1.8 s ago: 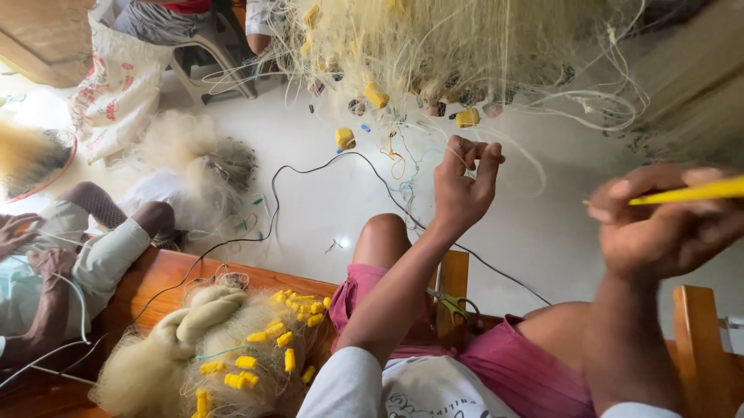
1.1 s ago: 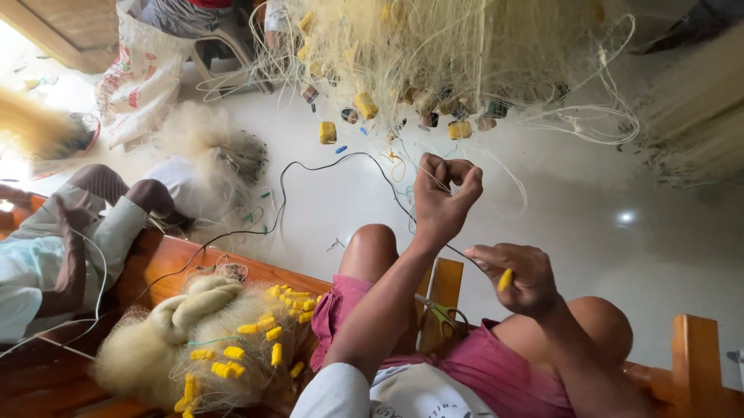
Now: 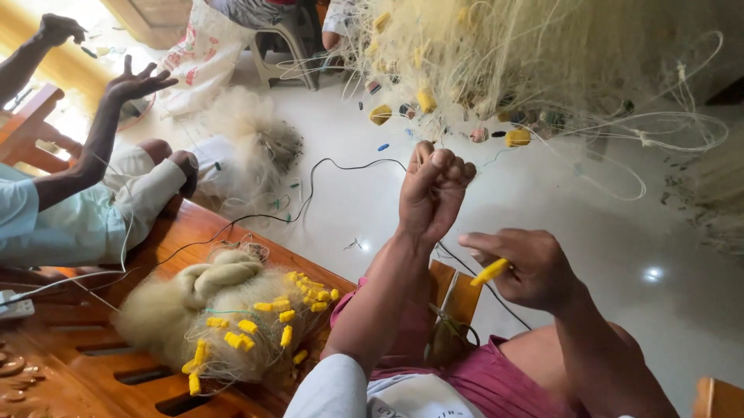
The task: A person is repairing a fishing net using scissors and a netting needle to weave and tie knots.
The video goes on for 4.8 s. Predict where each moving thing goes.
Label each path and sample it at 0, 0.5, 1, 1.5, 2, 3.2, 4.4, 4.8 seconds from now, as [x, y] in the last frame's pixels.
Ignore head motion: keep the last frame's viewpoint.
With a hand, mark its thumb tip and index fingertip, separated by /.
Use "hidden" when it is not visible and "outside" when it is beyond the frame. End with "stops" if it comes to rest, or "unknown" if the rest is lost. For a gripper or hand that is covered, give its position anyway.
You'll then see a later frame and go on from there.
yellow netting needle: [492, 272] [448, 258] [436, 260] [448, 268] [480, 174] [530, 226] [497, 236] [472, 276]
pale nylon fishing net with floats and weights: [500, 67] [515, 65] [514, 77] [482, 77] [466, 80] [502, 75] [488, 88] [480, 90]
left hand: [442, 159]/[431, 161] [414, 158]/[422, 151] [397, 163]/[399, 162] [455, 205]/[421, 185] [454, 207]/[421, 193] [448, 180]/[451, 174] [479, 193]/[465, 191] [474, 188]/[458, 187]
right hand: [477, 251]/[462, 239] [443, 246]/[428, 234] [435, 249]/[422, 235] [450, 286]/[437, 240] [500, 166]/[512, 168] [550, 240]/[540, 230] [481, 238]/[474, 230] [464, 270]/[454, 256]

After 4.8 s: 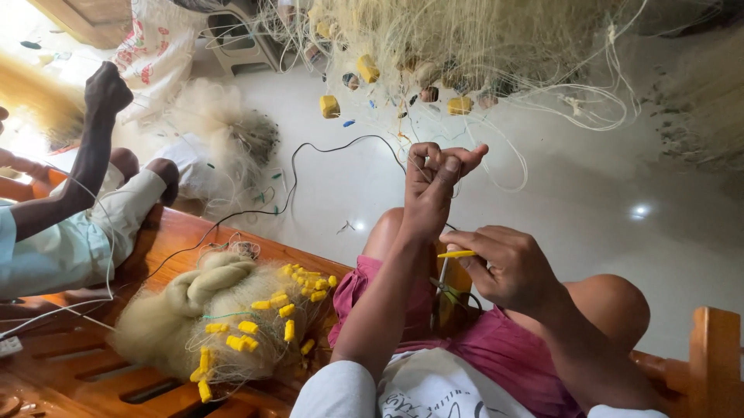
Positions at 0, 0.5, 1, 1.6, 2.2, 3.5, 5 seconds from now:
yellow netting needle: [462, 254] [464, 264] [472, 272] [525, 225] [498, 132] [507, 231] [462, 176]
pale nylon fishing net with floats and weights: [448, 52] [455, 51] [467, 54] [462, 57] [448, 46] [467, 63] [440, 37]
left hand: [453, 161]/[437, 161] [450, 156]/[436, 157] [457, 166]/[444, 159] [462, 159]/[465, 161] [456, 126]/[470, 142] [472, 140]/[483, 151] [394, 144]/[412, 152]
right hand: [452, 249]/[441, 236] [458, 258]/[443, 247] [466, 265]/[447, 256] [533, 240]/[503, 199] [506, 129]/[503, 124] [503, 233]/[491, 223] [468, 201]/[462, 160]

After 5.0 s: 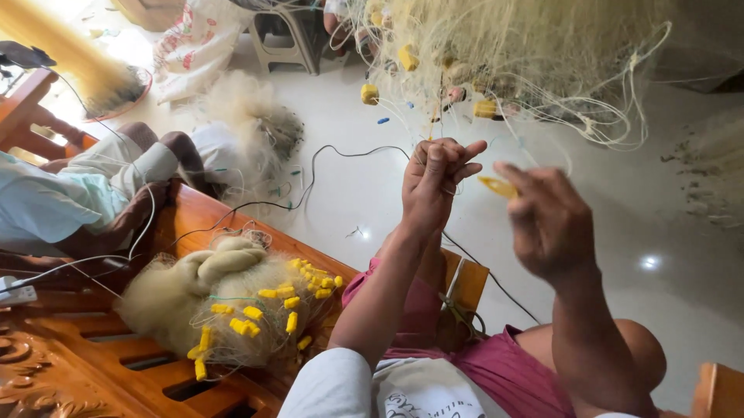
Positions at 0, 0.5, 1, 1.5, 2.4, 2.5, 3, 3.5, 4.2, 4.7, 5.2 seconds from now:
yellow netting needle: [499, 187] [495, 171] [431, 337] [569, 207] [515, 230] [505, 237] [634, 338] [649, 350] [546, 211] [499, 175] [660, 202]
pale nylon fishing net with floats and weights: [494, 56] [500, 67] [513, 75] [512, 79] [510, 74] [510, 75] [497, 90] [483, 91] [482, 89] [498, 78] [504, 80]
left hand: [434, 150]/[450, 160] [447, 164]/[463, 172] [447, 170]/[457, 184] [479, 191]/[457, 189] [472, 181]/[456, 179] [472, 182]/[457, 181] [466, 192]/[451, 193] [462, 192]/[441, 199] [444, 170]/[440, 190] [462, 169]/[457, 187] [479, 169]/[480, 184]
right hand: [504, 210]/[500, 172] [494, 168]/[504, 152] [424, 339]/[414, 337] [543, 211]/[537, 212] [519, 230]/[514, 219] [510, 238]/[504, 228] [679, 393]/[677, 357] [705, 407]/[667, 385] [528, 214]/[517, 201] [497, 177]/[502, 151] [674, 233]/[672, 212]

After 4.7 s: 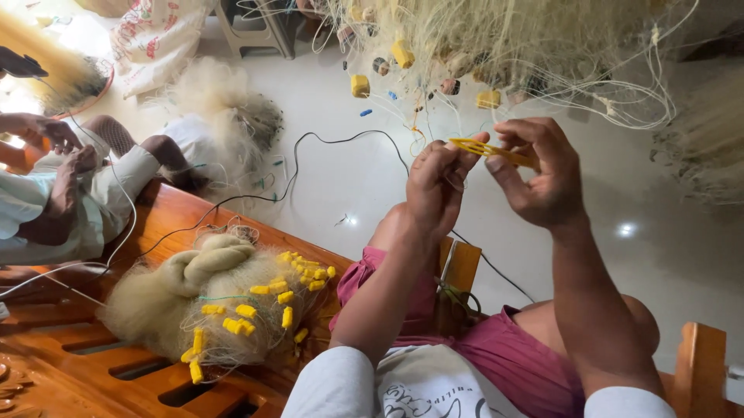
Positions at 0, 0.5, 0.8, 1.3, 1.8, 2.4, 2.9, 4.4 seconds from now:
yellow netting needle: [494, 152] [666, 171] [661, 288] [549, 256] [532, 137] [488, 156] [529, 229] [513, 131]
pale nylon fishing net with floats and weights: [488, 49] [494, 50] [503, 56] [496, 61] [481, 62] stops
left hand: [454, 148]/[450, 166] [472, 147]/[473, 162] [469, 150]/[460, 171] [432, 159]/[445, 163] [416, 159]/[427, 154] [420, 162]/[431, 157] [420, 164]/[431, 156] [407, 164]/[399, 181]
right hand: [491, 154]/[496, 127] [682, 202]/[679, 180] [722, 329]/[690, 311] [547, 269]/[545, 253] [513, 143]/[501, 138] [478, 165]/[463, 150] [513, 248]/[521, 230] [481, 146]/[459, 152]

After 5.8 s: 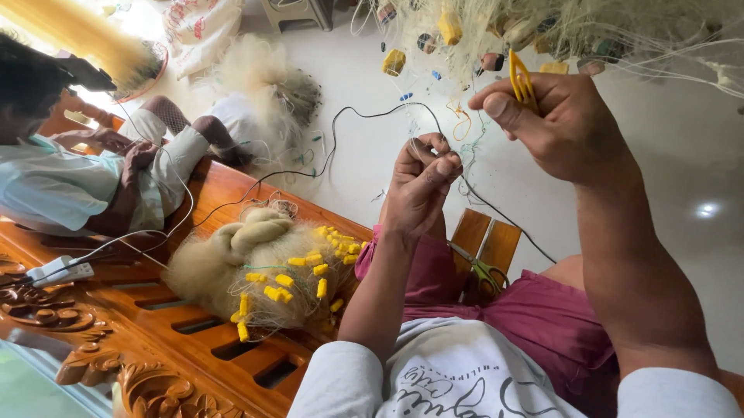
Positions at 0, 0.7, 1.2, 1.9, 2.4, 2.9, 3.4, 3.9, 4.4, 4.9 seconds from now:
yellow netting needle: [522, 85] [519, 64] [527, 121] [465, 155] [478, 151] [486, 172] [648, 287] [658, 283] [615, 180] [459, 135]
pale nylon fishing net with floats and weights: [523, 35] [508, 36] [509, 38] [508, 37] [518, 28] [523, 22] [540, 22] [530, 31] [518, 31] [520, 28]
left hand: [446, 164]/[433, 163] [443, 164]/[432, 169] [446, 169]/[425, 169] [434, 167]/[417, 171] [434, 151]/[437, 155] [477, 161]/[471, 161] [481, 161]/[459, 165] [466, 163]/[445, 169] [415, 158]/[400, 163] [430, 161]/[417, 158]
right hand: [489, 103]/[477, 111] [482, 81]/[465, 89] [481, 124]/[466, 114] [478, 145]/[477, 146] [475, 152]/[476, 122] [491, 198]/[481, 194] [650, 317]/[669, 298] outside/[683, 320] [615, 184]/[625, 178] [470, 133]/[476, 134]

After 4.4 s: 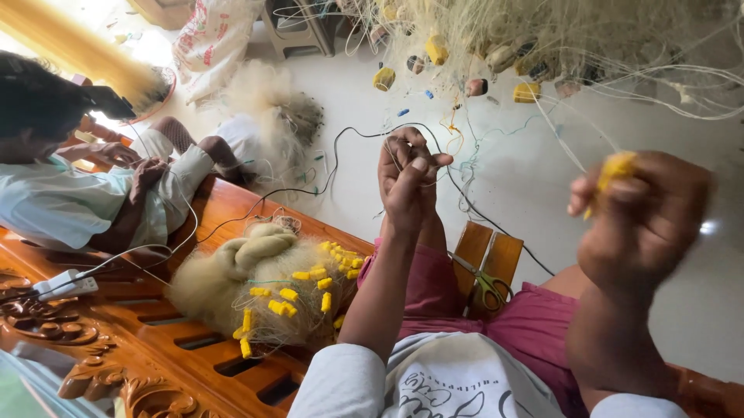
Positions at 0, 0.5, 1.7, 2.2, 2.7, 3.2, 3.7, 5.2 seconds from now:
yellow netting needle: [614, 174] [465, 140] [676, 241] [538, 193] [505, 163] [550, 219] [580, 294] [589, 153]
pale nylon fishing net with floats and weights: [517, 44] [519, 42] [530, 44] [525, 50] [527, 45] [530, 43] [524, 56] [535, 34]
left hand: [424, 162]/[409, 167] [437, 165]/[424, 163] [478, 172]/[453, 170] [494, 174]/[440, 170] [468, 154]/[456, 166] [506, 165]/[485, 183] [490, 173]/[474, 190] [487, 151]/[463, 181]
right hand: [614, 178]/[624, 172] [476, 137]/[481, 139] [673, 262]/[691, 254] [543, 202]/[538, 194] [515, 163]/[510, 155] [546, 236]/[550, 227] [566, 298]/[565, 278] [562, 155]/[558, 146]

